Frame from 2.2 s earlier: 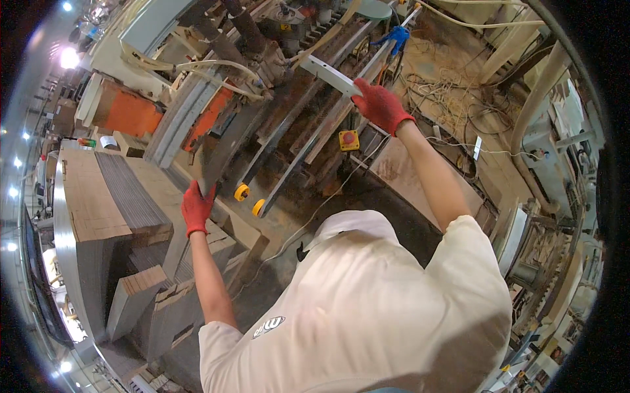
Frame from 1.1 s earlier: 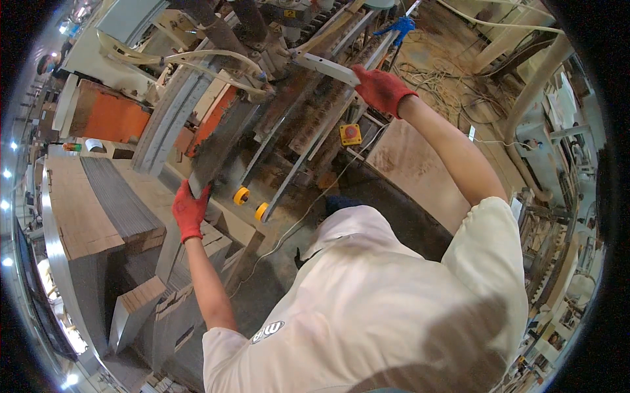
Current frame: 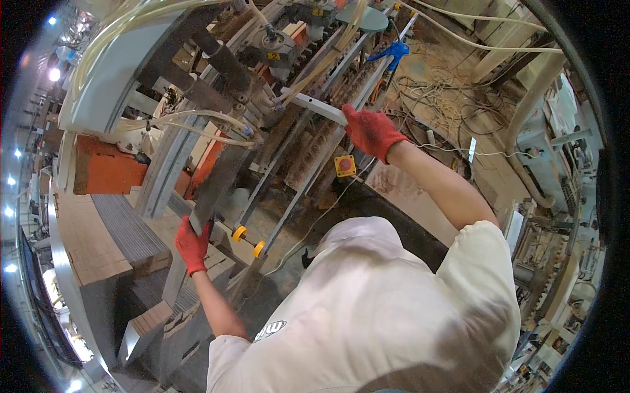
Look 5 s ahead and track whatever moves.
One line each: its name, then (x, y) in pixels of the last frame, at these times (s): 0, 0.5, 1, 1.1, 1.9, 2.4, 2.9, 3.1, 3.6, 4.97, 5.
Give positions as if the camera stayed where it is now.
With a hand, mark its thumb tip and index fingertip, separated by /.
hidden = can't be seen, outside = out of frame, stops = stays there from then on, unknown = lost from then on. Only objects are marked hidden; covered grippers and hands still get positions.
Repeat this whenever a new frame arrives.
short white board with holes: (316, 106) (317, 107) (316, 107) (316, 107) (337, 89) (354, 97) stops
long grey laminate plank: (202, 212) (201, 214) (197, 215) (196, 219) (196, 227) (285, 267) (337, 343) (374, 366) (395, 383) hidden hidden
left hand: (205, 222)/(191, 220) (205, 223)/(191, 221) (204, 230)/(182, 217) (201, 235)/(181, 222) (201, 247)/(184, 234) (296, 324)/(274, 326) (395, 334)/(392, 346) (401, 341)/(405, 348) (405, 370)/(412, 372) (141, 336)/(141, 342) (141, 336)/(143, 341)
right hand: (347, 128)/(350, 114) (345, 119)/(351, 121) (342, 121)/(346, 112) (342, 122)/(344, 109) (350, 110)/(351, 89) (317, 212)/(314, 187) (280, 291)/(265, 285) (260, 235)/(239, 222) (260, 221)/(249, 205) (278, 236)/(278, 214) (279, 235)/(280, 213)

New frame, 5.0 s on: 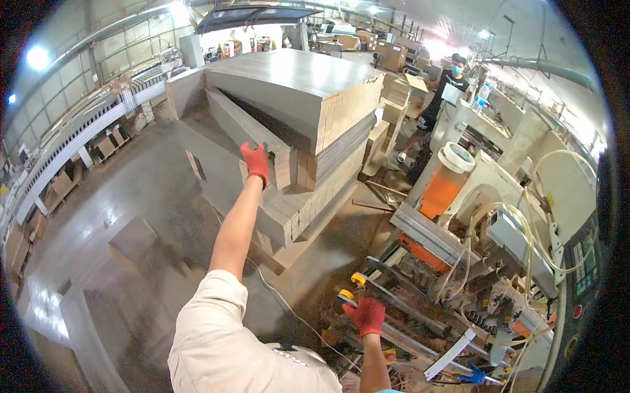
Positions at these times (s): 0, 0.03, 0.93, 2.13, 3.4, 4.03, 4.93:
short white board with holes: (451, 356) (451, 356) (451, 356) (444, 341) (442, 336) stops
long grey laminate plank: (246, 120) (248, 120) (345, 202) (362, 239) stops
left hand: (261, 142)/(252, 138) (261, 142)/(252, 140) (290, 248)/(286, 228) (356, 244)/(356, 229) (361, 246)/(362, 230) (356, 243)/(359, 229) (356, 243)/(360, 228)
right hand: (343, 306)/(359, 307) (344, 307)/(359, 308) (404, 311)/(420, 296) (425, 361)/(438, 355) (427, 356)/(439, 350) (439, 348)/(423, 352) (436, 347)/(424, 356)

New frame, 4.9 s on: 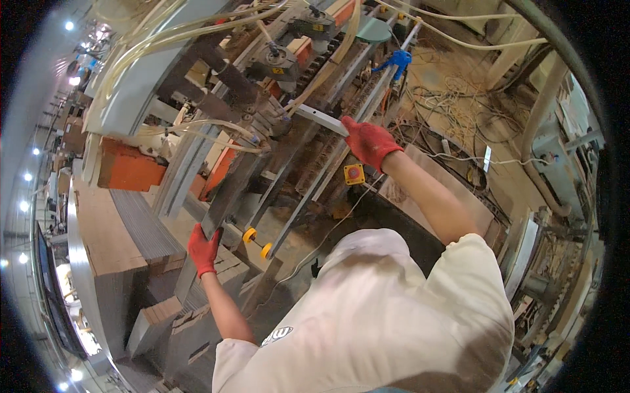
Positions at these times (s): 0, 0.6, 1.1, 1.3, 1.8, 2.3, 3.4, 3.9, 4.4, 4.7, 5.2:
short white board with holes: (323, 120) (329, 120) (353, 99) (356, 108) stops
long grey laminate plank: (215, 216) (210, 225) (212, 229) (230, 241) (320, 323) (380, 375) hidden hidden hidden hidden hidden
long grey laminate plank: hidden hidden hidden hidden hidden hidden hidden (140, 354) (140, 345) (173, 338) (156, 303)
left hand: (217, 229)/(203, 226) (216, 241)/(199, 229) (218, 242)/(202, 230) (234, 264)/(217, 252) (348, 376)/(337, 383) (406, 349)/(413, 355) (361, 366)/(364, 372) (169, 312)/(159, 326) (168, 322)/(165, 322) (189, 326)/(183, 314) (231, 319)/(220, 322)
right hand: (341, 130)/(354, 140) (352, 141)/(352, 125) (360, 120)/(368, 92) (327, 158)/(326, 140) (294, 287)/(294, 283) (263, 246)/(240, 242) (275, 220)/(273, 206) (288, 223)/(289, 209) (288, 234)/(288, 221) (287, 237)/(286, 226) (295, 190)/(292, 179)

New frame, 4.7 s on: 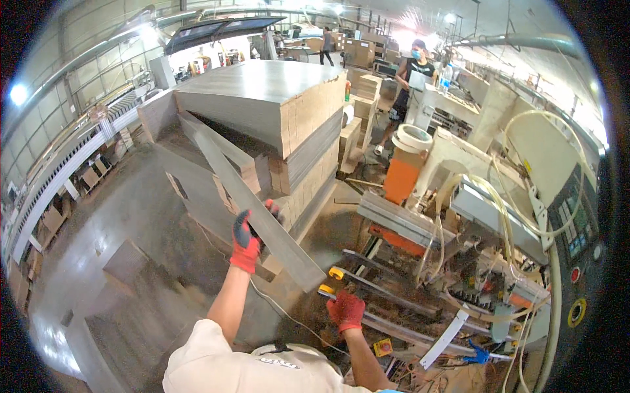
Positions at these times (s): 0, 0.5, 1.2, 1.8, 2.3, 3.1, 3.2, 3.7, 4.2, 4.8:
short white board with holes: (445, 339) (445, 339) (442, 339) (434, 321) stops
long grey laminate plank: (246, 199) (273, 181) (334, 248) (341, 236) (342, 236) (340, 231) (341, 231) (338, 234) (331, 232) (331, 231)
left hand: (251, 213)/(260, 206) (252, 252)/(249, 241) (318, 249)/(321, 235) (328, 237)/(329, 224) (329, 236)/(331, 223) (268, 206)/(276, 191) (270, 207)/(278, 192) (295, 220)/(304, 206) (295, 221)/(303, 207) (307, 228)/(317, 214)
right hand: (329, 301)/(338, 299) (385, 309)/(395, 306) (415, 361)/(423, 359) (423, 348)/(439, 331) stops

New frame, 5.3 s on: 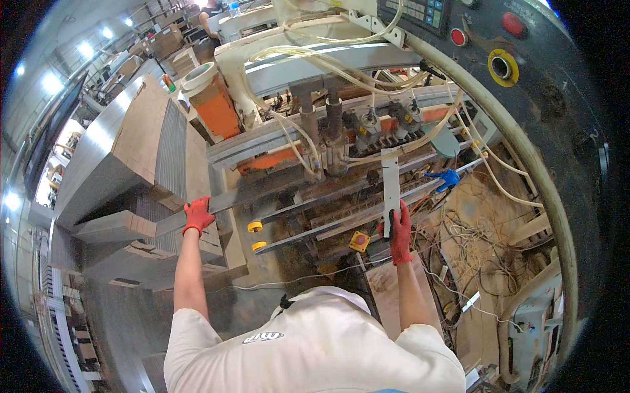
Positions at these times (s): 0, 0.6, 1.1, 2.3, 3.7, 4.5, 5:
long grey laminate plank: (225, 200) (258, 287) (246, 372) hidden hidden hidden hidden
long grey laminate plank: hidden hidden hidden hidden (119, 233) (168, 201) (249, 213)
left hand: (211, 215)/(209, 199) (232, 337)/(215, 328) outside outside (152, 245)/(154, 242) (200, 279)/(181, 270) (241, 227)/(230, 212)
right hand: (394, 211)/(396, 200) (347, 232)/(351, 217) (296, 228)/(298, 220) (295, 216)/(300, 207) (283, 245)/(288, 235) (268, 239)/(278, 205) (350, 192)/(365, 182)

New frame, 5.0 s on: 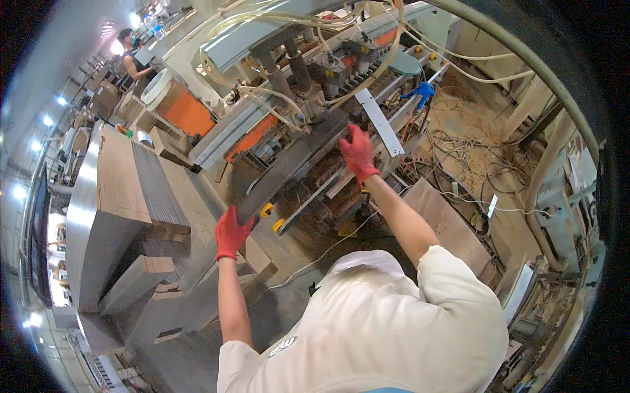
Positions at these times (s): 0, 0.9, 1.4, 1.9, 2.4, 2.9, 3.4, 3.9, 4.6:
short white board with holes: (380, 122) (378, 123) (394, 123) (377, 122) (367, 120) (356, 122) stops
long grey laminate plank: (254, 202) (237, 188) (238, 205) (226, 200) (235, 190) stops
left hand: (253, 219)/(236, 210) (244, 202)/(234, 194) (255, 198)/(239, 197) (251, 188)/(236, 177) (240, 195)/(228, 190) (239, 194)/(228, 189) (242, 192)/(230, 189) stops
right hand: (340, 139)/(349, 125) (397, 150)/(396, 138) (412, 145)/(409, 133) (400, 144)/(396, 128) (389, 150)/(382, 125) (377, 147)/(366, 125) (383, 144)/(363, 120) (381, 143)/(373, 125) (375, 137)/(380, 148)

